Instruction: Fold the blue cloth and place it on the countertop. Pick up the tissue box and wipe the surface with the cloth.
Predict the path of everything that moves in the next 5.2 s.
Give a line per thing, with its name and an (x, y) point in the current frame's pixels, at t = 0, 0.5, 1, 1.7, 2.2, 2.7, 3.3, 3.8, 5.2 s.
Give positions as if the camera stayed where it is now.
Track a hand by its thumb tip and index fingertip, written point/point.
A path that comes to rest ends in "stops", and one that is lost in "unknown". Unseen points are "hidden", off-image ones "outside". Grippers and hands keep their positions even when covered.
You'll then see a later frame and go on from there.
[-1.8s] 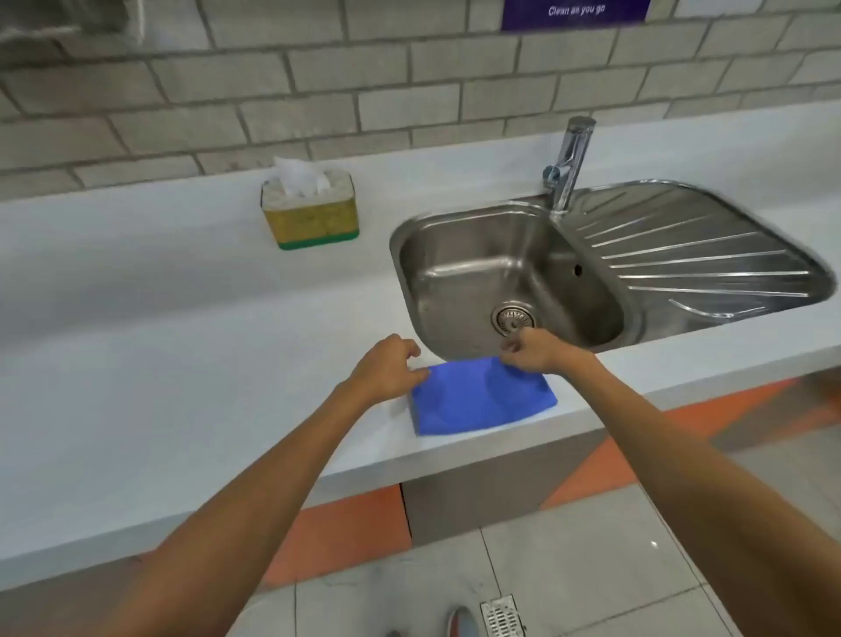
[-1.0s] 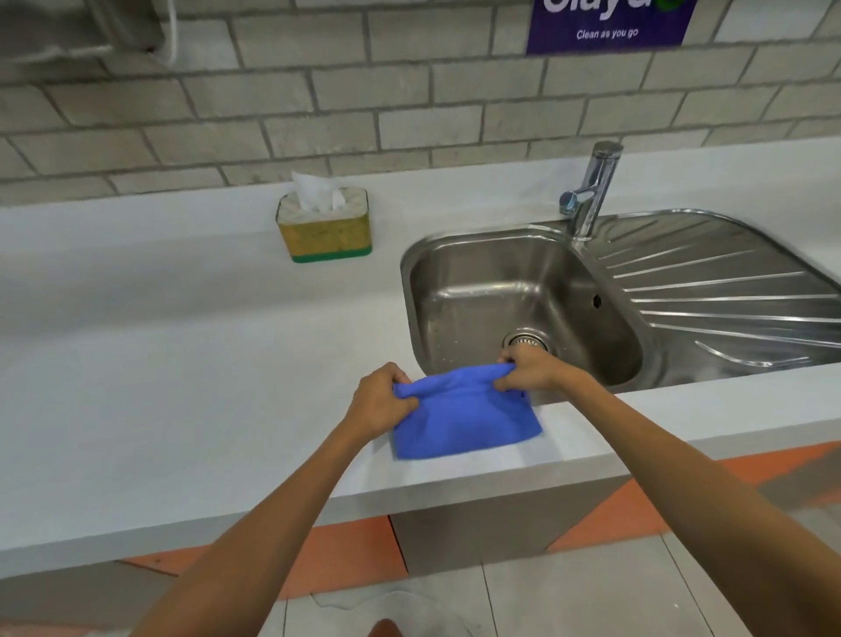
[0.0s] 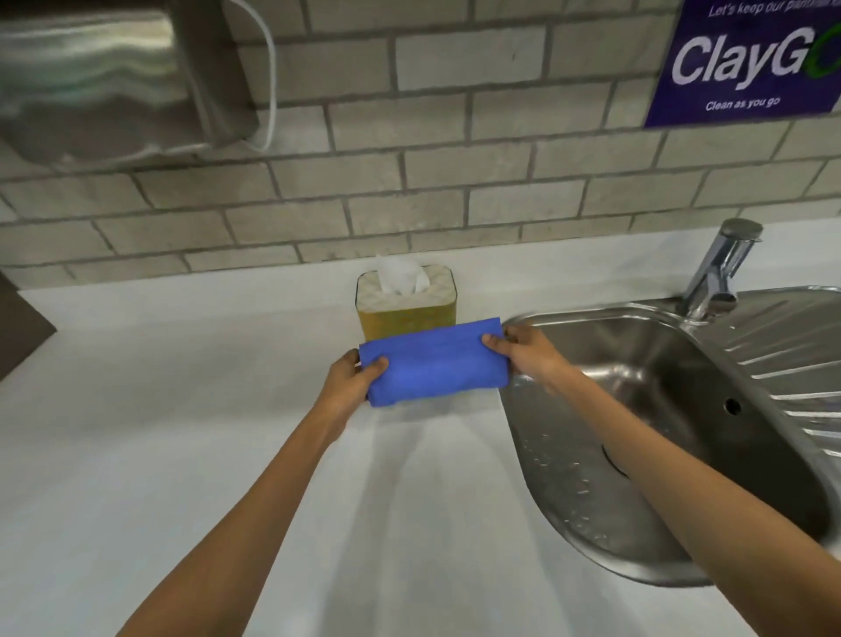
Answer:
blue cloth: (435, 363) (441, 434) (419, 402) (361, 383) (364, 365) (363, 386) (335, 443) (291, 425) (359, 377)
yellow and green tissue box: (407, 302) (407, 302) (407, 302) (407, 302) (408, 304) (410, 327) (409, 392) (406, 378) (407, 378)
left hand: (384, 359)/(380, 351) (403, 432)/(376, 435) (387, 408)/(407, 397) (352, 337)/(358, 358) (359, 323)/(370, 327) (357, 339)/(366, 358) (329, 381)/(352, 405) (275, 423)/(295, 408) (372, 368)/(333, 343)
right hand: (480, 337)/(479, 343) (474, 428)/(503, 423) (451, 376)/(457, 364) (455, 334)/(474, 300) (443, 328)/(443, 270) (443, 346)/(446, 294) (440, 383)/(457, 346) (435, 349)/(436, 354) (437, 353)/(438, 362)

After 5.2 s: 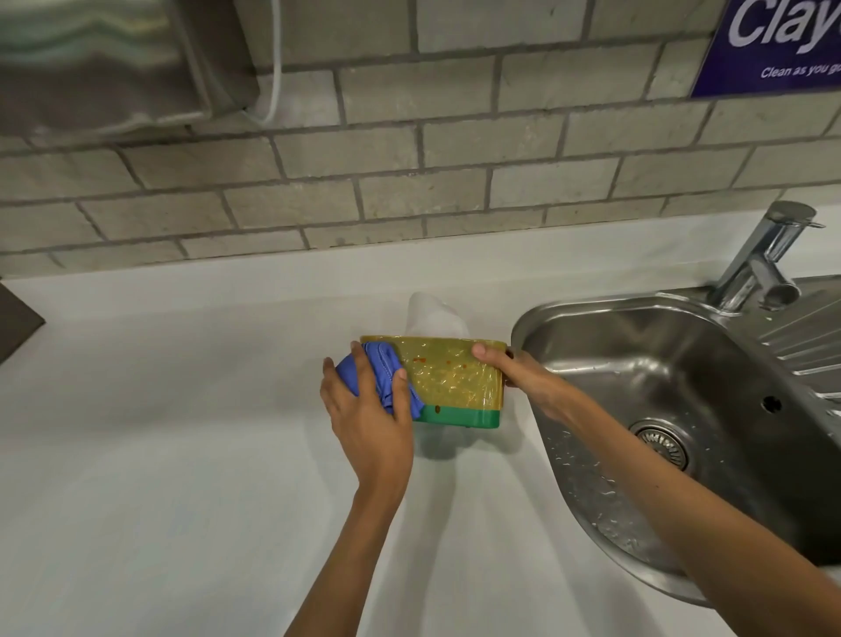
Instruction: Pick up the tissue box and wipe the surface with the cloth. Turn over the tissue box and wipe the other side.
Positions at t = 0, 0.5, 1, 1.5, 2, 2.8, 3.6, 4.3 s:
blue cloth: (380, 377) (395, 376) (396, 362) (410, 367) (409, 371) (407, 426) (366, 476) (368, 482)
yellow and green tissue box: (435, 380) (438, 378) (434, 377) (423, 376) (424, 375) (434, 382) (411, 402) (411, 402)
left hand: (395, 367)/(350, 340) (420, 383)/(400, 353) (418, 367)/(399, 337) (434, 372)/(415, 337) (434, 382)/(414, 344) (387, 404)/(381, 405) (354, 447)/(350, 441) (353, 449)/(356, 445)
right hand: (472, 353)/(466, 360) (465, 352)/(463, 361) (456, 354)/(457, 364) (451, 351)/(451, 362) (447, 349)/(455, 359) (439, 426)/(494, 339) (473, 416)/(464, 413) (473, 308)/(465, 319)

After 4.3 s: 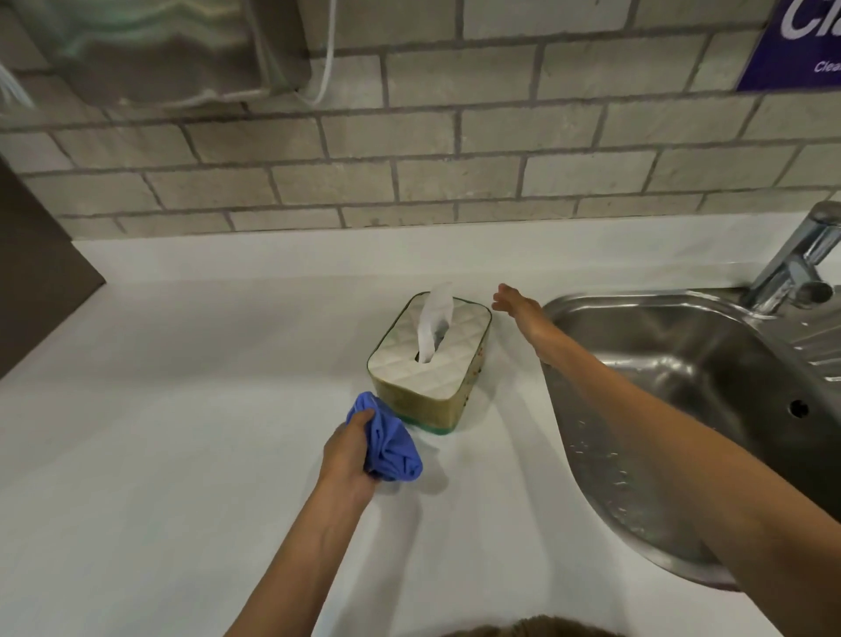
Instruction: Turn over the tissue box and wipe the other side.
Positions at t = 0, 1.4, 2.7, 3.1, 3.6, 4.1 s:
blue cloth: (388, 441) (359, 392) (429, 345) (467, 352) (456, 353) (427, 347)
yellow and green tissue box: (430, 360) (440, 353) (462, 342) stops
left hand: (376, 410)/(379, 408) (363, 361)/(364, 360) (449, 357)/(436, 327) (483, 374)/(476, 340) (465, 377)/(464, 336) (440, 367)/(434, 331)
right hand: (497, 288)/(489, 301) (495, 385)/(477, 312) (500, 316)/(489, 336) (501, 314)/(487, 342) (498, 318)/(488, 342) (492, 320)/(487, 339)

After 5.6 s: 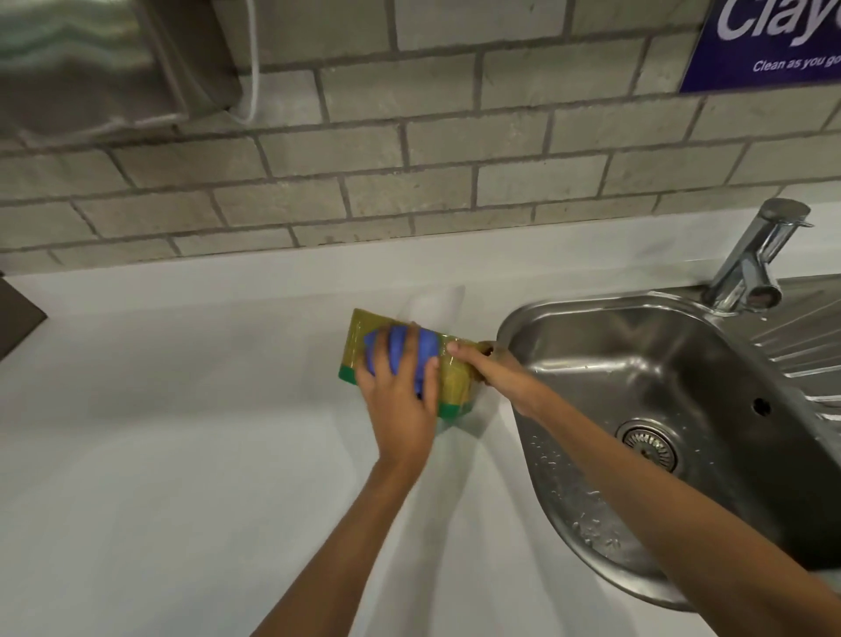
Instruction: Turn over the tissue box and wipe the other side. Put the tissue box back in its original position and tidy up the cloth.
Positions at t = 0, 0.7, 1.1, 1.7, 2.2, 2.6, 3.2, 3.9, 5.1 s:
blue cloth: (402, 353) (417, 434) (384, 434) (365, 430) (392, 456) (369, 434) (418, 490) (570, 538) (635, 634)
yellow and green tissue box: (411, 364) (426, 371) (428, 376) (417, 379) (417, 380) (411, 374) (421, 378) stops
left hand: (427, 355)/(410, 328) (398, 405)/(407, 407) (371, 410)/(370, 408) (350, 409)/(354, 408) (370, 431)/(382, 432) (355, 405)/(365, 415) (408, 471)/(431, 485) (562, 586)/(549, 556) (358, 441)/(364, 431)
right hand: (442, 351)/(448, 360) (423, 422)/(486, 342) (480, 397)/(483, 372) (467, 421)/(457, 404) (475, 327)/(480, 313) (471, 339)/(469, 332) (429, 588)/(426, 484) (712, 577)/(720, 570) (511, 355)/(508, 356)

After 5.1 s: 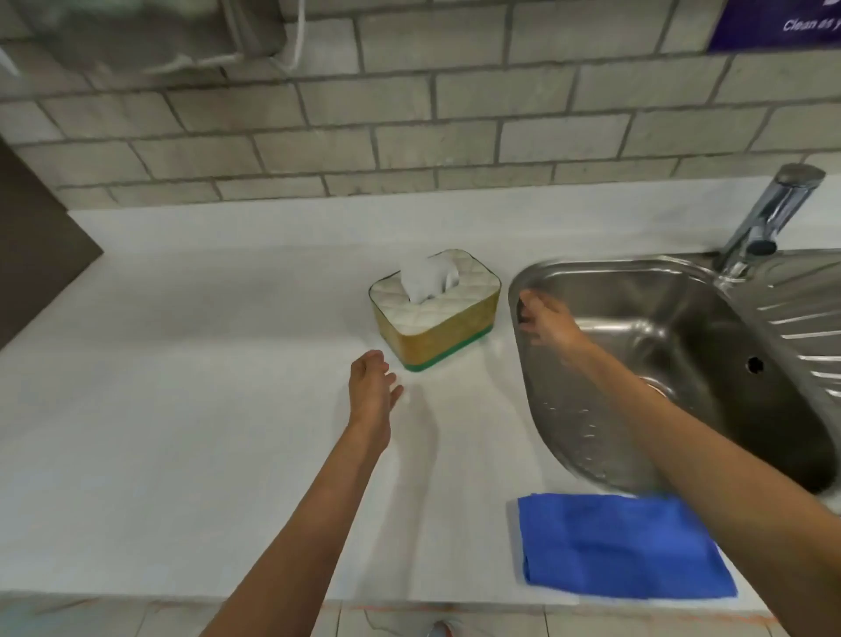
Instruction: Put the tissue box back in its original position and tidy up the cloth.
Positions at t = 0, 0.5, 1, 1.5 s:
yellow and green tissue box: (436, 310) (430, 295) (419, 256) (417, 238)
left hand: (378, 355)/(383, 350) (394, 301)/(382, 297) (377, 258)/(374, 253) (375, 235)/(374, 236)
right hand: (518, 292)/(516, 297) (482, 273)/(474, 275) (458, 253)/(452, 242) (454, 238)/(452, 228)

